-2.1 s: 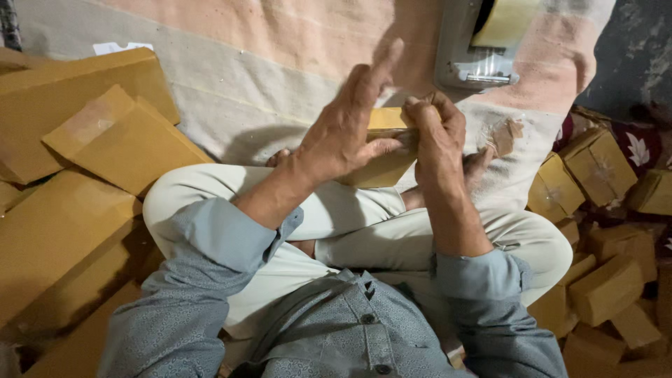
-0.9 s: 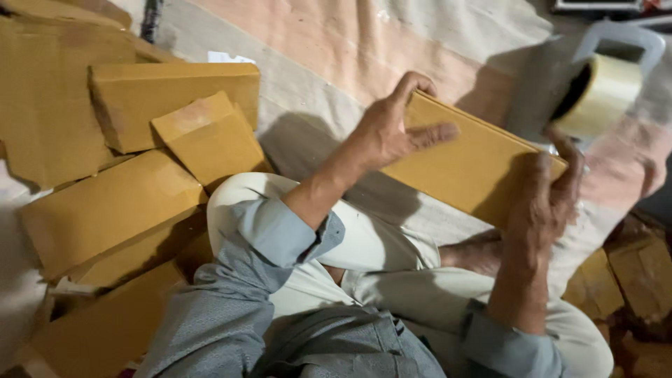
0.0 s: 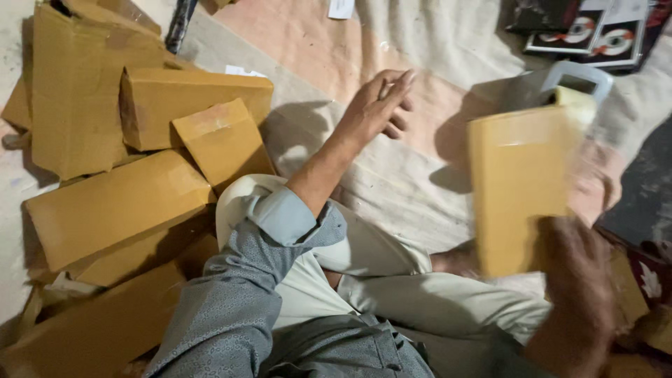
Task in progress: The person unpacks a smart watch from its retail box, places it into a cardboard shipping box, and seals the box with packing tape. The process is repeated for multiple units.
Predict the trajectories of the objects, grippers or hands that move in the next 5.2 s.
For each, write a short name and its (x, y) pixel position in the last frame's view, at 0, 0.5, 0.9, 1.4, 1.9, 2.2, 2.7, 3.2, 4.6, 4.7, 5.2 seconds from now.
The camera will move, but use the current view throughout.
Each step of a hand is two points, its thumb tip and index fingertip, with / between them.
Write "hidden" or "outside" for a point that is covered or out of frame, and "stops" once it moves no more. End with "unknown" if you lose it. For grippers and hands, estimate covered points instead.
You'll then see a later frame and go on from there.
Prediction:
black ULTRA smart watch retail box: (543, 14) (543, 14) (543, 14) outside (359, 148) (365, 140) (404, 139) (386, 135) (339, 86) (379, 68) (387, 96)
white tray with smart watch, strap and charger: hidden hidden hidden hidden hidden hidden hidden (418, 150) (482, 116) (495, 119) (500, 106)
left hand: (412, 87)/(407, 82) (415, 141)/(406, 124) (414, 133)/(402, 115) (400, 106)/(393, 88) (363, 104)/(333, 94) (359, 134)/(339, 125) (404, 141)/(394, 140) (387, 137)/(379, 127) (353, 98)/(321, 54) (363, 105)/(356, 69) (385, 80)/(403, 111)
right hand: (554, 213)/(544, 223) (585, 375)/(573, 376) (626, 195)/(629, 186) (488, 57)/outside (434, 198)/(428, 195) (395, 182)/(396, 166) (397, 168)/(409, 158) (442, 164)/(435, 165) (489, 152)/(492, 136) (504, 152)/(508, 134) (504, 142)/(509, 128)

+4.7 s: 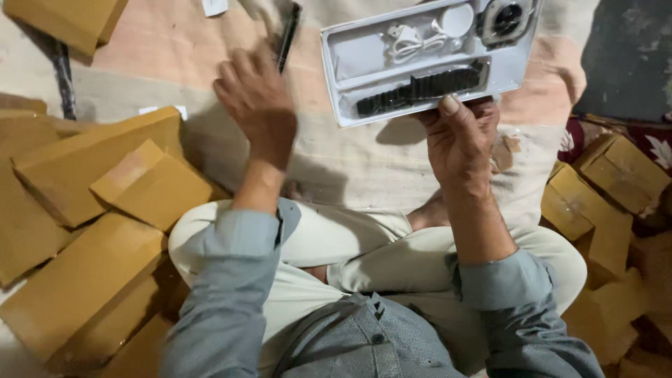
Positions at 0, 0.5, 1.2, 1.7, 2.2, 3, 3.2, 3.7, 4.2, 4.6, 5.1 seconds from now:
black ULTRA smart watch retail box: (288, 37) (303, 72) (303, 73) (313, 76) (313, 76) (313, 76) (313, 76) (313, 76) (313, 76) (313, 76) (325, 76)
white tray with smart watch, strap and charger: (428, 61) (431, 43) (414, 52) (393, 94) (377, 127) (386, 109) (366, 145) (348, 127) (398, 128) (392, 89) (467, 47)
left hand: (290, 84)/(262, 47) (290, 55)/(331, 80) (274, 58)/(324, 66) (311, 69)/(328, 92) (348, 91)/(347, 105) (327, 100)/(328, 53) (350, 97)/(355, 62) (316, 67)/(314, 44) (381, 137)/(389, 107) (369, 109)/(372, 83) (314, 85)/(316, 33)
right hand: (449, 99)/(450, 74) (447, 86)/(450, 65) (427, 96)/(429, 76) (432, 88)/(509, 23) (375, 129)/(414, 65) (462, 85)/(478, 47) (387, 136)/(389, 103) (381, 126)/(394, 142) (443, 93)/(434, 86) (422, 99)/(416, 93) (493, 72)/(487, 62)

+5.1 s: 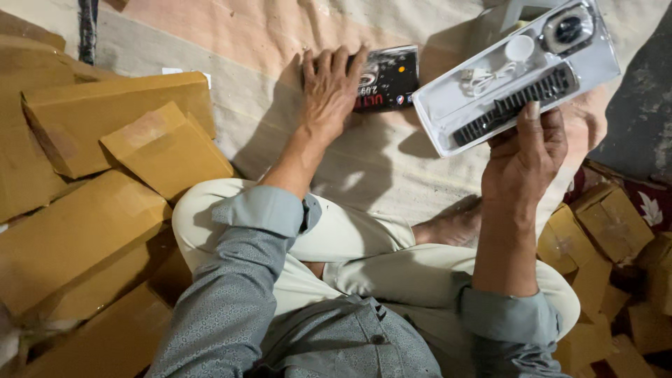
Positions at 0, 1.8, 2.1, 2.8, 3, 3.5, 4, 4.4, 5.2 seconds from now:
black ULTRA smart watch retail box: (362, 81) (439, 91) (444, 85) (427, 142) stops
left hand: (347, 88)/(362, 38) (401, 56)/outside unknown
right hand: (535, 106)/(531, 95) (441, 109)/(441, 94) (452, 101)/(452, 88) (368, 167)/(380, 145) (366, 170)/(381, 146) (352, 190)/(405, 126) (353, 185)/(358, 140) (353, 182)/(347, 161) (382, 150)/(385, 133)

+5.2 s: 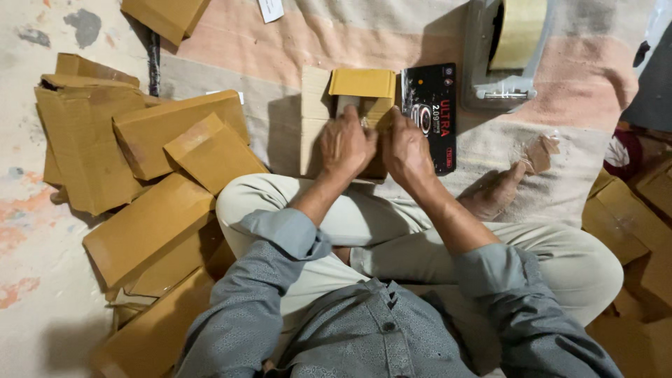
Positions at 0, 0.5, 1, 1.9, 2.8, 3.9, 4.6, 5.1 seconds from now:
black ULTRA smart watch retail box: (429, 119) (429, 119) (441, 119) (411, 173) (342, 117) (335, 99) hidden hidden
yellow-brown cardboard shipping box: (360, 124) (366, 120) (367, 115) (349, 87) (338, 114) (330, 100) (372, 123) (383, 111)
left hand: (369, 132)/(356, 119) (387, 146)/(381, 100) (396, 144)/(364, 89) (372, 103)/(354, 68) (373, 184)/(356, 179) (326, 119)/(306, 85) (377, 138)/(364, 98) (397, 145)/(367, 100)
right hand: (391, 129)/(393, 114) (409, 108)/(424, 109) (433, 152)/(459, 146) (481, 178)/(468, 163) (368, 111)/(374, 99) (391, 107)/(404, 82) (390, 182)/(397, 145) (409, 167)/(417, 135)

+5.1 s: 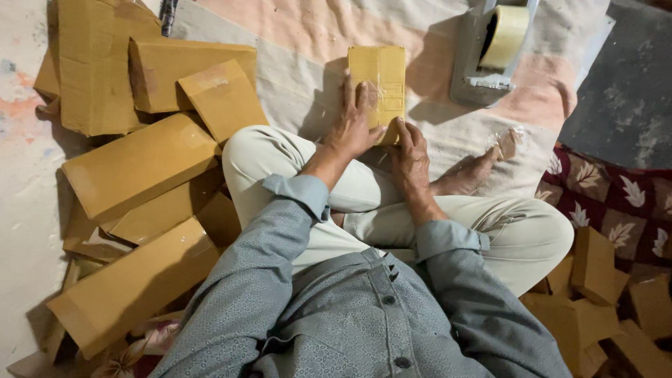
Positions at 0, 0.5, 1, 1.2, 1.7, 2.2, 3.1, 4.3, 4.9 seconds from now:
yellow-brown cardboard shipping box: (376, 96) (401, 81) (390, 71) (384, 77) (387, 80) (384, 79) (385, 79) (386, 97) (380, 92)
left hand: (383, 128)/(364, 84) (410, 133)/(404, 85) (430, 93)/(431, 73) (435, 87)/(430, 72) (466, 98)/(430, 92) (448, 103)/(434, 92) (422, 106)/(413, 79) (399, 83)/(389, 43) (421, 97)/(399, 53)
right hand: (390, 150)/(402, 120) (418, 132)/(427, 117) (491, 73)/(497, 81) (478, 70)/(477, 78) (477, 104)/(473, 115) (474, 109)/(469, 122) (456, 122)/(452, 135) (386, 92)/(383, 105) (397, 165)/(393, 176)

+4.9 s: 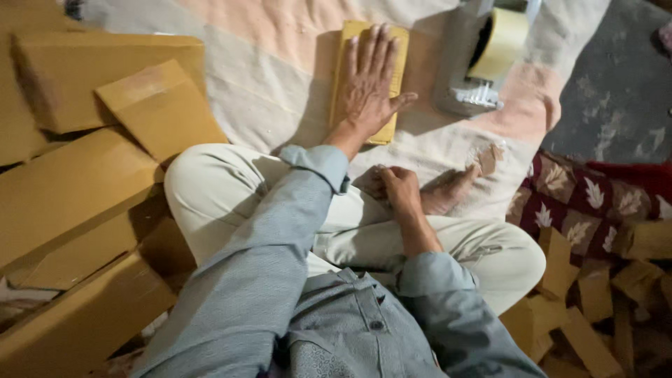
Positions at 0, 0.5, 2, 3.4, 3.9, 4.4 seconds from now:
yellow-brown cardboard shipping box: (369, 83) (372, 68) (374, 108) (364, 92) (363, 85) (365, 85)
left hand: (417, 94)/(393, 35) (413, 99)/(399, 47) (337, 54)/(323, 65) (297, 67)/(307, 78) (294, 54)/(320, 54) (324, 56)/(316, 47)
right hand: (383, 163)/(378, 174) (387, 154)/(379, 163) (406, 99)/(424, 93) (310, 123)/(326, 81) (367, 84)/(406, 52) (360, 57)/(388, 30)

